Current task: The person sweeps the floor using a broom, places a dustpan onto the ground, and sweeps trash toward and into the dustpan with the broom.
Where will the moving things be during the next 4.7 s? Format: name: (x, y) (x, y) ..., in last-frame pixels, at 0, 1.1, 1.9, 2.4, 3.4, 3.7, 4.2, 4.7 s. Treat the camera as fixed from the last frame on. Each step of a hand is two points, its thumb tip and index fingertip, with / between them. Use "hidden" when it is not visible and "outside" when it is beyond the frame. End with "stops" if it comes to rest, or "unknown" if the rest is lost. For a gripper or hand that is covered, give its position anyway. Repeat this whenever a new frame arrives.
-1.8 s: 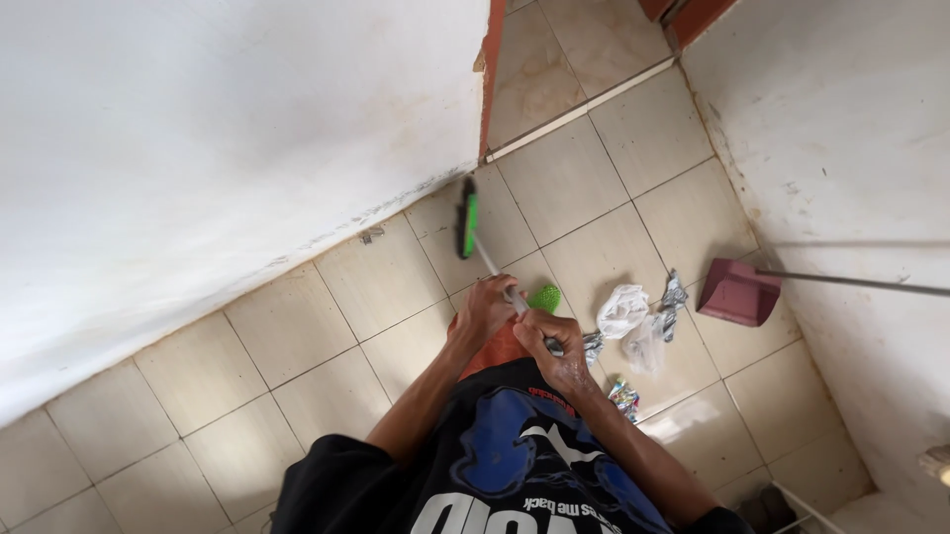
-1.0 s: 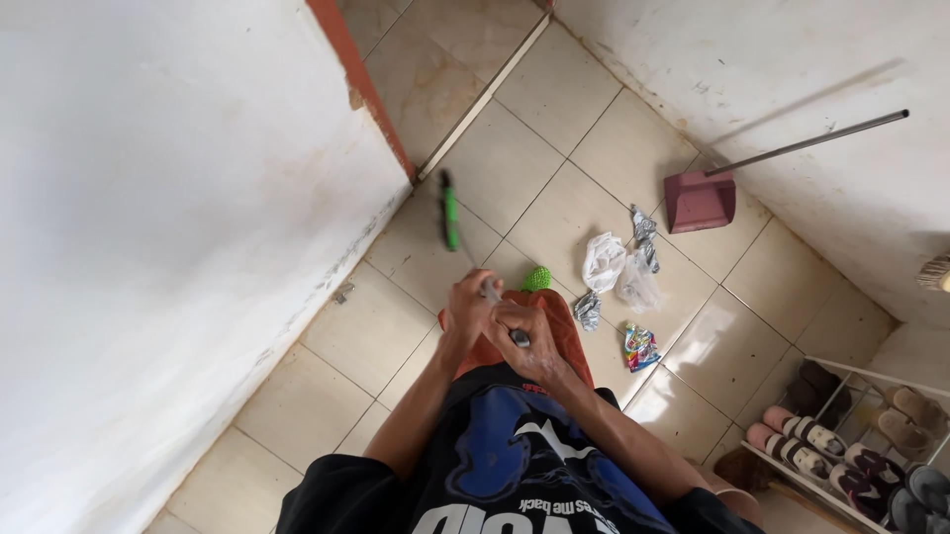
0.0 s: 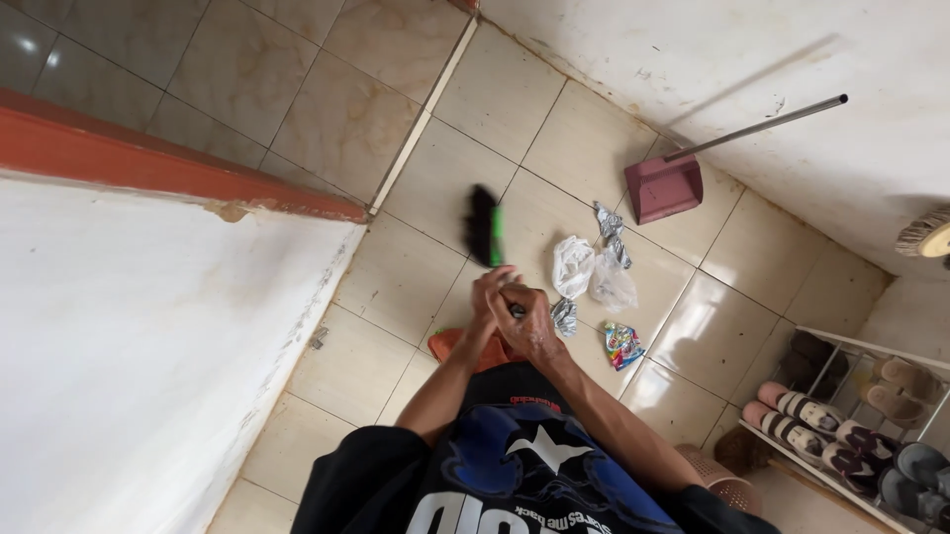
green broom with grey handle: (494, 231) (442, 95) (384, 118) (445, 65) outside outside outside outside
left hand: (523, 273)/(514, 266) (491, 176)/(483, 163) (464, 158)/(460, 167) (514, 120)/(511, 125) (610, 44)/(612, 56) (584, 37)/(577, 38) (656, 85)/(651, 80) (619, 106)/(613, 95)
right hand: (494, 293)/(501, 314) (489, 162)/(490, 193) (471, 89)/(471, 113) (526, 66)/(533, 96) outside/(646, 34) outside/(618, 10) (683, 13)/(676, 39) (642, 33)/(635, 59)

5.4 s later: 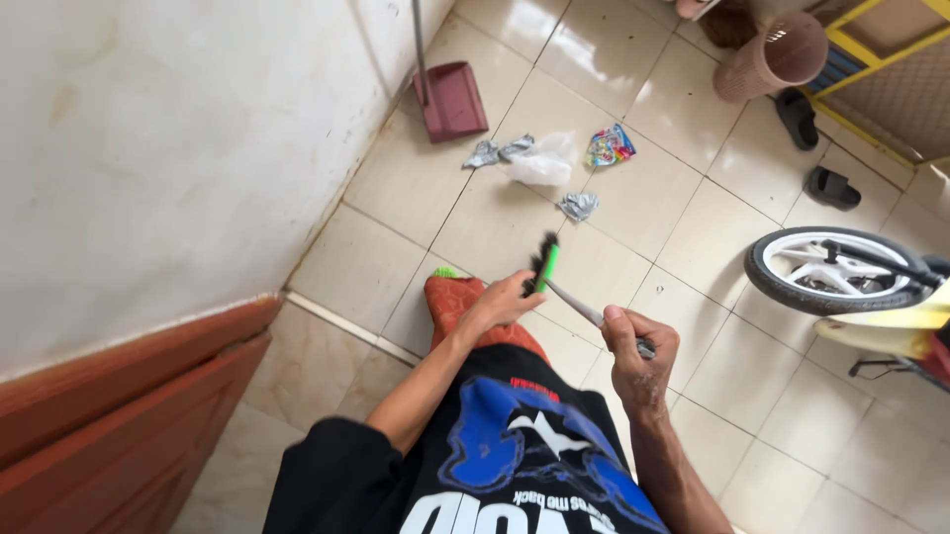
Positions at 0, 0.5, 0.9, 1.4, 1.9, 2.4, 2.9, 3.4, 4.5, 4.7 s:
green broom with grey handle: (548, 267) (539, 295) (537, 231) (491, 121) (492, 99) (492, 105) (446, 75) outside (432, 128) (416, 52)
maroon long-handled dustpan: (450, 101) (450, 101) (450, 101) (450, 101) (450, 100) (439, 101) (387, 170) (384, 182) (414, 274) (419, 269)
left hand: (543, 298)/(529, 275) (452, 245)/(437, 230) (418, 89)/(397, 73) (418, 19)/outside (421, 5)/(411, 3) (377, 48)/(375, 47) (322, 119)/(324, 116) (324, 151)/(323, 147) (400, 271)/(391, 271) (402, 287)/(393, 288)
right hand: (615, 311)/(606, 346) (541, 313)/(535, 333) (539, 231)/(527, 264) (482, 169)/(465, 187) (473, 178)/(479, 183) (465, 174)/(472, 173) (449, 162)/(451, 162) (484, 100)/(483, 100) (539, 121)/(536, 128) (541, 132)/(533, 128)

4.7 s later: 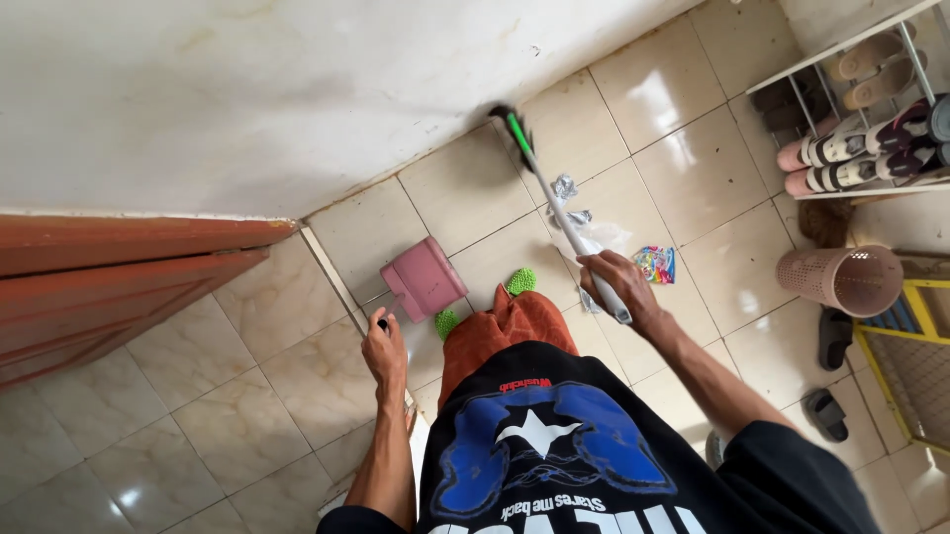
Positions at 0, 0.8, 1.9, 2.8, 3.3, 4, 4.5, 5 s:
green broom with grey handle: (520, 138) (507, 151) (621, 105) (622, 283) (693, 363) (633, 305) (564, 310) (557, 282)
maroon long-handled dustpan: (423, 279) (398, 292) (457, 238) (488, 269) (492, 277) (481, 267) (472, 279) (476, 283)
white plastic bag: (579, 249) (579, 249) (579, 249) (540, 249) (544, 261) (544, 261) (500, 263) (495, 261)
translucent plastic bag: (610, 240) (610, 240) (610, 240) (564, 247) (578, 265) (578, 265) (525, 277) (521, 265)
colorful snack wrapper: (655, 266) (655, 266) (655, 266) (655, 266) (655, 266) (665, 295) (562, 289) (579, 281)
crumpled silver wrapper: (591, 301) (591, 301) (591, 301) (591, 301) (591, 301) (568, 291) (517, 296) (524, 290)
left hand: (391, 316)/(383, 310) (379, 320)/(370, 317) (431, 277)/(423, 272) (466, 302)/(460, 293) (476, 301)/(469, 293) (458, 302)/(449, 294) (449, 314)/(440, 309) (469, 331)/(459, 328)
right hand: (585, 269)/(581, 260) (624, 185)/(619, 183) (671, 248)/(667, 243) (665, 433)/(659, 425) (651, 467)/(651, 460) (610, 429)/(609, 423) (630, 435)/(623, 429) (640, 391)/(635, 382)

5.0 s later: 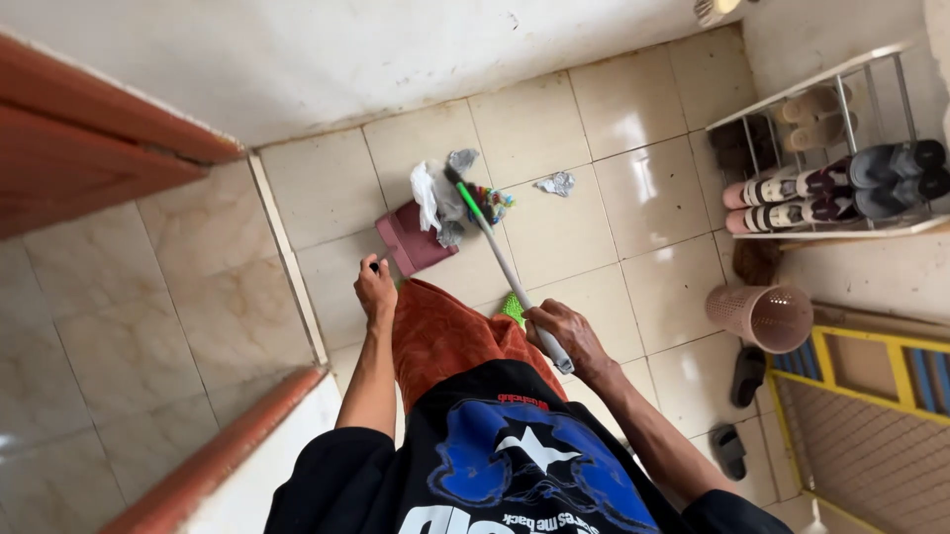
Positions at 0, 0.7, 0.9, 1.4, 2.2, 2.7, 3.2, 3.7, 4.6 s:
green broom with grey handle: (469, 200) (432, 219) (408, 259) (353, 218) (392, 233) (401, 255) (436, 244) (480, 263) (664, 158)
maroon long-handled dustpan: (414, 240) (416, 276) (404, 283) (382, 292) (380, 292) (390, 291) (399, 287) (416, 292) (485, 280)
white plastic bag: (425, 194) (392, 224) (378, 239) (367, 246) (367, 246) (377, 249) (424, 236) stops
translucent plastic bag: (448, 200) (429, 225) (411, 259) (404, 263) (404, 263) (412, 273) (452, 261) stops
colorful snack wrapper: (491, 203) (462, 234) (434, 260) (397, 304) (397, 304) (397, 304) (397, 304) (460, 267) (496, 230)
crumpled silver wrapper: (555, 184) (555, 184) (555, 184) (555, 184) (555, 184) (555, 184) (555, 184) (555, 184) (640, 193)
crumpled silver wrapper: (462, 160) (462, 160) (462, 160) (462, 160) (409, 262) hidden hidden hidden hidden
crumpled silver wrapper: (450, 233) (432, 258) hidden hidden hidden hidden hidden hidden hidden
left hand: (384, 260)/(375, 257) (388, 299)/(380, 300) (386, 297)/(378, 297) (385, 304)/(376, 303) (372, 305)/(365, 303) (386, 299)/(379, 300) (385, 300)/(378, 299) (401, 308)/(393, 306) (464, 313)/(454, 310)
right hand: (530, 326)/(528, 317) (545, 316)/(539, 308) (533, 332)/(525, 323) (492, 313)/(479, 300) (539, 325)/(532, 314) (516, 346)/(507, 337) (552, 329)/(548, 319) (552, 319)/(550, 314) (739, 228)/(735, 220)

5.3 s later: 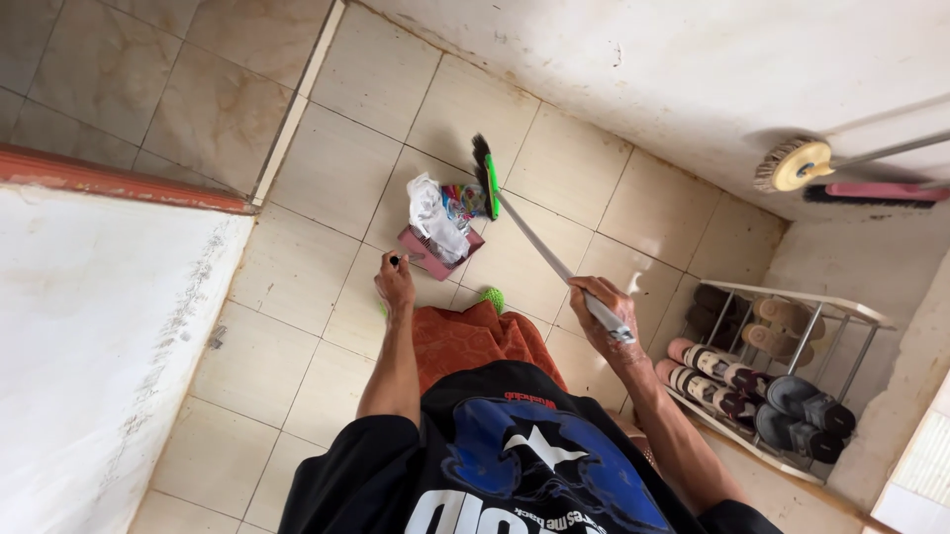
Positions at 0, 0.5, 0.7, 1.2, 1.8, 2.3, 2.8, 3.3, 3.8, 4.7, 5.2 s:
green broom with grey handle: (490, 182) (430, 204) (389, 228) (291, 247) (203, 261) (199, 288) (140, 255) (161, 296) (144, 279) (195, 284) (158, 301)
maroon long-handled dustpan: (436, 249) (429, 243) (410, 245) (346, 251) (320, 275) (321, 277) (323, 274) (324, 277) (323, 274) (326, 281) (320, 296)
white plastic bag: (426, 205) (394, 204) (377, 205) (284, 217) (217, 257) (214, 259) (218, 260) (216, 264) (229, 262) (229, 262) (256, 272)
translucent plastic bag: (447, 237) (423, 237) (400, 241) (316, 250) (253, 284) (248, 288) (247, 291) (241, 299) (247, 292) (247, 292) (282, 296)
colorful snack wrapper: (463, 200) (451, 206) (406, 205) (295, 225) (254, 252) (57, 321) outside outside outside (235, 302) (311, 288)
crumpled silver wrapper: (478, 205) (457, 213) (425, 225) (294, 242) (122, 301) (19, 340) outside outside outside (2, 351) outside
left hand: (406, 256)/(399, 254) (402, 252)/(397, 250) (382, 251)/(375, 247) (292, 295)/(285, 292) (227, 328)/(223, 327) (217, 317)/(213, 315) (205, 319)/(202, 316) (206, 319)/(203, 316) (212, 309)/(210, 306) (215, 327)/(214, 326) (203, 342)/(199, 341)
right hand: (574, 290)/(570, 284) (503, 320)/(499, 313) (487, 332)/(482, 326) (411, 315)/(404, 311) (339, 305)/(340, 302) (304, 366)/(306, 359) (263, 337)/(261, 325) (284, 389)/(276, 382) (304, 362)/(306, 360) (298, 375)/(292, 364) (287, 373)/(285, 366)

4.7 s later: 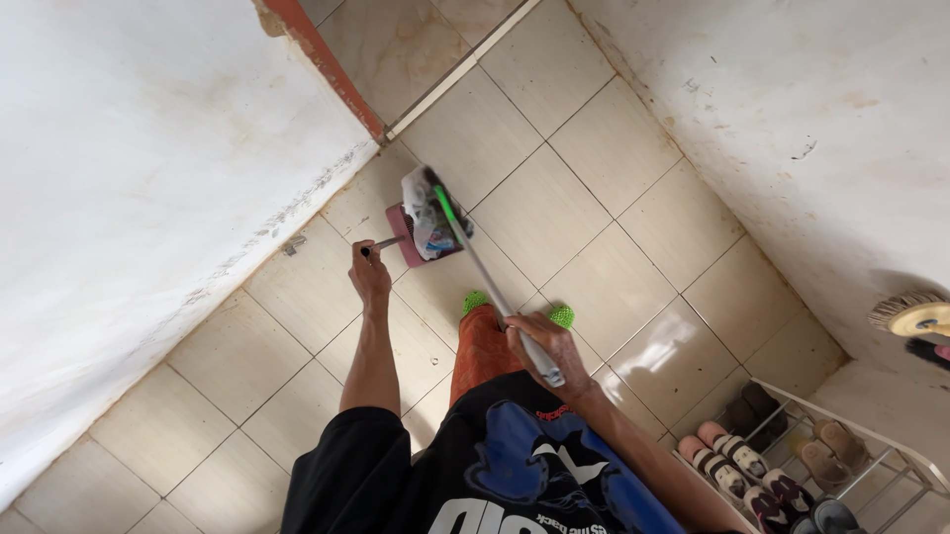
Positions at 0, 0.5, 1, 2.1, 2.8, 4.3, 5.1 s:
green broom with grey handle: (447, 209) (417, 212) (438, 181) (623, 280) (669, 190) (947, 202) outside
white plastic bag: (419, 191) (390, 205) (400, 204) stops
translucent plastic bag: (427, 230) (407, 239) stops
crumpled silver wrapper: (465, 227) (420, 246) (455, 232) stops
left hand: (376, 248)/(373, 246) (358, 256)/(353, 253) (358, 261)/(318, 255) (643, 345)/(631, 322) (664, 288)/(664, 276) (865, 263)/(862, 251) (914, 285)/(916, 276)
right hand: (511, 335)/(506, 321) (514, 329)/(508, 322) (552, 300)/(547, 295) (684, 369)/(683, 357) (765, 321)/(754, 311) outside outside

